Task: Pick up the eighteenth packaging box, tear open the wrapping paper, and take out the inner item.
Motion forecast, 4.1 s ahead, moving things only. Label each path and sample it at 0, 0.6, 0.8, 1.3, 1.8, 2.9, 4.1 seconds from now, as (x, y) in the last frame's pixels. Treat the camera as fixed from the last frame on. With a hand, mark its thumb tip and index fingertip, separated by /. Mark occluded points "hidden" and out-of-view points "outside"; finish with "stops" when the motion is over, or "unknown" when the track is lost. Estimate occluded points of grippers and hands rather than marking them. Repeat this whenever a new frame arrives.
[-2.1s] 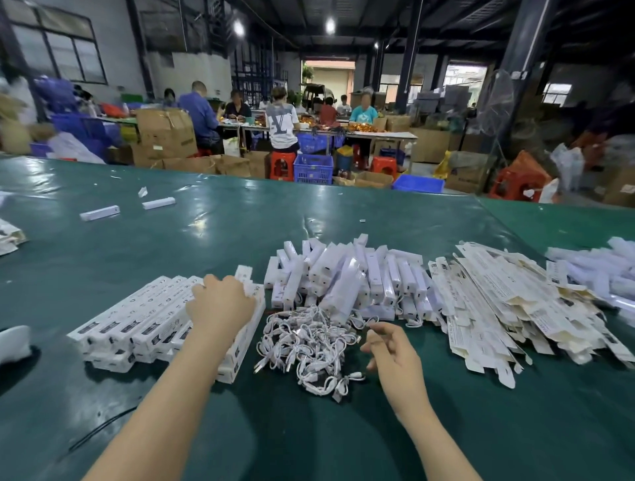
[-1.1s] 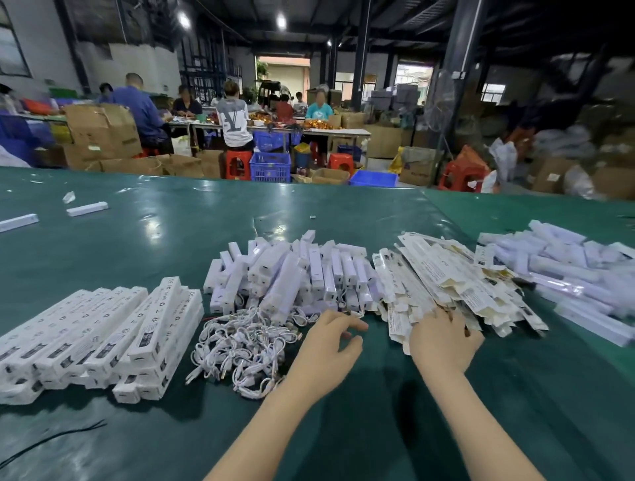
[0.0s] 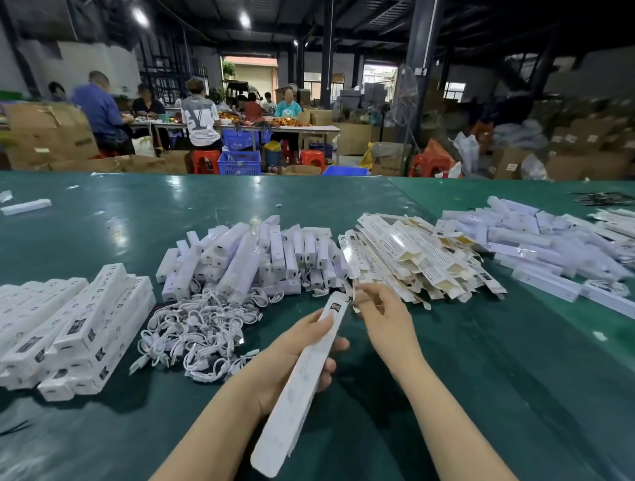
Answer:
long white packaging box: (304, 377) (334, 393) (336, 398) (333, 403) (309, 395) (316, 405) (318, 406)
left hand: (337, 324)/(345, 320) (347, 342)/(329, 297) (350, 349)/(331, 306) (351, 353)/(338, 312) (336, 327)/(335, 303) (342, 327)/(335, 305) (342, 333)/(333, 311)
right hand: (357, 289)/(352, 284) (320, 308)/(312, 298) (322, 316)/(315, 304) (324, 321)/(326, 316) (333, 309)/(327, 305) (335, 308)/(325, 313) (335, 310)/(331, 308)

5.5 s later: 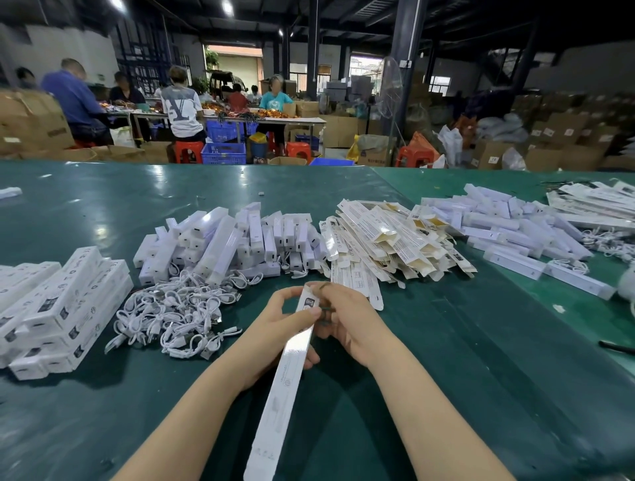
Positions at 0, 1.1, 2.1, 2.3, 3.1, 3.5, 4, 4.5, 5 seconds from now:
long white packaging box: (287, 372) (282, 377) (296, 291) (329, 262) (265, 268) (275, 278) (285, 302) (293, 313) (278, 299)
white LED light bar: hidden hidden hidden hidden (310, 245) (332, 249) (355, 256) (366, 248) (326, 267)
left hand: (321, 310)/(312, 291) (314, 305)/(305, 293) (293, 308)/(296, 291) (319, 307)/(308, 274) (274, 275)/(279, 280) (280, 271)/(280, 273) (300, 307)/(290, 287) (304, 325)/(304, 297) (293, 302)/(283, 277)
right hand: (310, 290)/(299, 292) (308, 293)/(298, 297) (335, 277)/(332, 278) (318, 294)/(310, 298) (294, 271)/(294, 260) (344, 253)/(348, 240) (378, 248)/(385, 241) (388, 238)/(398, 228) (327, 283)/(325, 261)

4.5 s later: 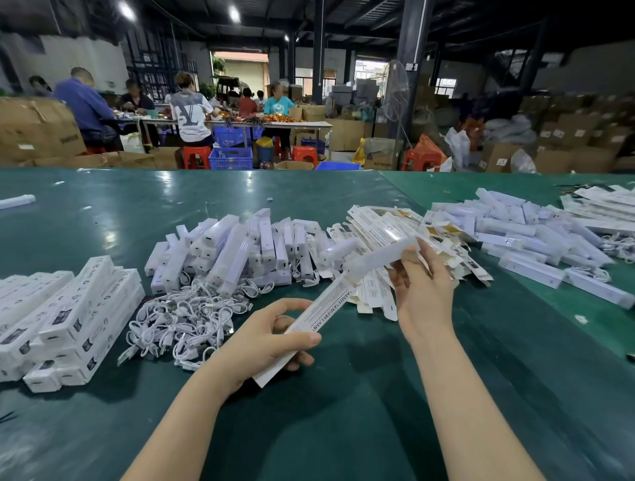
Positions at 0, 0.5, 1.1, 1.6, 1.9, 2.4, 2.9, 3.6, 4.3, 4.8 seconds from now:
long white packaging box: (308, 325) (292, 311) (309, 321) (302, 321) (302, 321) (302, 325) (299, 347) (243, 320) (269, 334) (264, 340)
white LED light bar: (381, 258) (340, 278) (394, 248) (381, 256) (372, 262) hidden hidden hidden hidden hidden
left hand: (320, 338)/(318, 308) (307, 315)/(297, 288) (318, 334)/(317, 305) (316, 331)/(312, 302) (316, 332)/(313, 304) (316, 331)/(313, 305) (327, 319)/(314, 279) (243, 265)/(260, 274) (291, 288)/(289, 291) (297, 299)/(295, 298)
right hand: (404, 248)/(415, 237) (341, 294)/(339, 271) (383, 252)/(425, 234) (384, 255)/(412, 249) (373, 261)/(402, 243) (333, 277)/(330, 286) (305, 289)/(308, 288) (267, 329)/(262, 321) (295, 299)/(292, 305) (300, 294)/(282, 292)

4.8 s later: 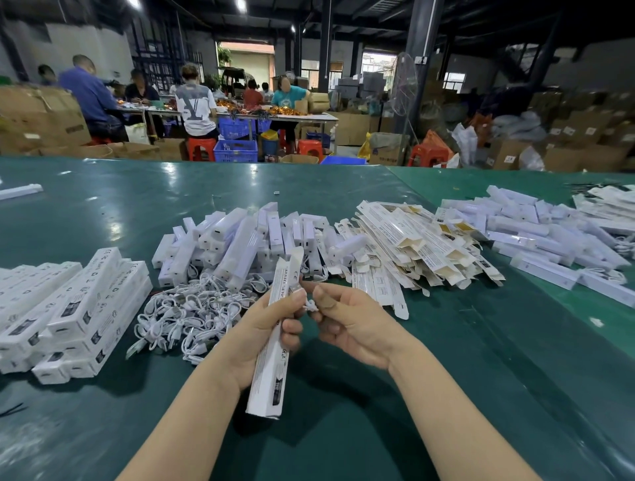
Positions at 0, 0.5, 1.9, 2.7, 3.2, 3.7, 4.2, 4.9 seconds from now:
long white packaging box: (276, 337) (276, 343) (289, 353) (297, 351) (306, 363) stops
coiled white USB cable: (311, 303) (314, 307) (326, 284) hidden hidden hidden hidden hidden
left hand: (309, 296)/(307, 295) (317, 300)/(316, 297) (326, 310)/(324, 285) (326, 302)/(325, 283) (337, 310)/(321, 289) (335, 310)/(328, 290) (339, 315)/(331, 299) (337, 314)/(312, 272)
right hand: (313, 291)/(294, 289) (314, 300)/(296, 289) (330, 278)/(322, 272) (318, 282)/(310, 286) (325, 290)/(319, 275) (321, 289)/(315, 296) (326, 290)/(319, 299) (329, 289)/(313, 288)

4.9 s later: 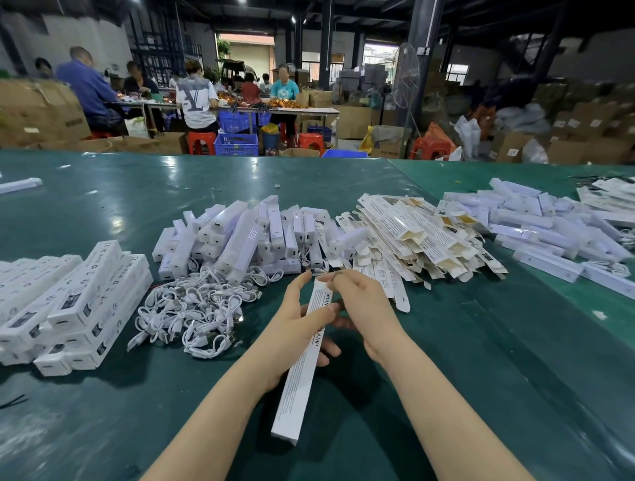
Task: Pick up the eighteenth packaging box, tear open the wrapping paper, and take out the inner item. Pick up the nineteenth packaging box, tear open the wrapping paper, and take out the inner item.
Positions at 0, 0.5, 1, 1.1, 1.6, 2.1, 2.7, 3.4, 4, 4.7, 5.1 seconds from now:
long white packaging box: (305, 357) (305, 358) (283, 330) (293, 345) (298, 327) (249, 248) (44, 286) (37, 292) stops
long white packaging box: hidden hidden hidden hidden hidden hidden hidden (382, 227) (396, 230) (273, 275) (299, 297)
left hand: (337, 306)/(313, 264) (337, 301)/(327, 282) (303, 272)/(333, 292) (310, 277)/(333, 298) (311, 275)/(332, 290) (245, 237)/(229, 218) (46, 261)/(49, 274) (311, 286)/(320, 266) (312, 294)/(312, 275) (309, 266)/(295, 250) (292, 265)/(315, 288)
right hand: (330, 281)/(314, 281) (320, 285)/(318, 290) (315, 281)/(302, 275) (307, 284)/(296, 283) (326, 280)/(322, 273) (283, 282)/(282, 294) (247, 308)/(236, 315) (333, 275)/(326, 271) (399, 250)/(391, 232) (341, 295)/(331, 283) (332, 266)/(329, 257)

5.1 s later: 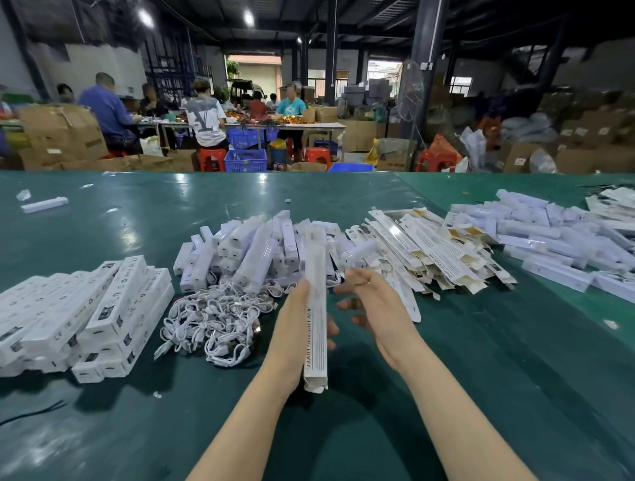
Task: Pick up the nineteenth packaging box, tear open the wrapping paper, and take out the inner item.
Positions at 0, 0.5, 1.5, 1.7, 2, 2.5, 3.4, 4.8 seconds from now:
long white packaging box: (316, 307) (337, 345) (337, 382) (338, 385) (338, 385) (333, 388) (317, 365) (305, 311)
left hand: (308, 278)/(329, 300) (355, 313)/(356, 305) (349, 317)/(338, 301) (360, 322)/(346, 303) (360, 320)/(341, 297) (364, 325)/(341, 293) (311, 287)/(322, 295) (326, 292)/(320, 287)
right hand: (345, 278)/(342, 270) (348, 275)/(336, 285) (344, 291)/(336, 288) (348, 291)/(333, 290) (345, 289)/(334, 291) (336, 297)/(331, 302) (335, 301)/(323, 282) (343, 258)/(348, 258)

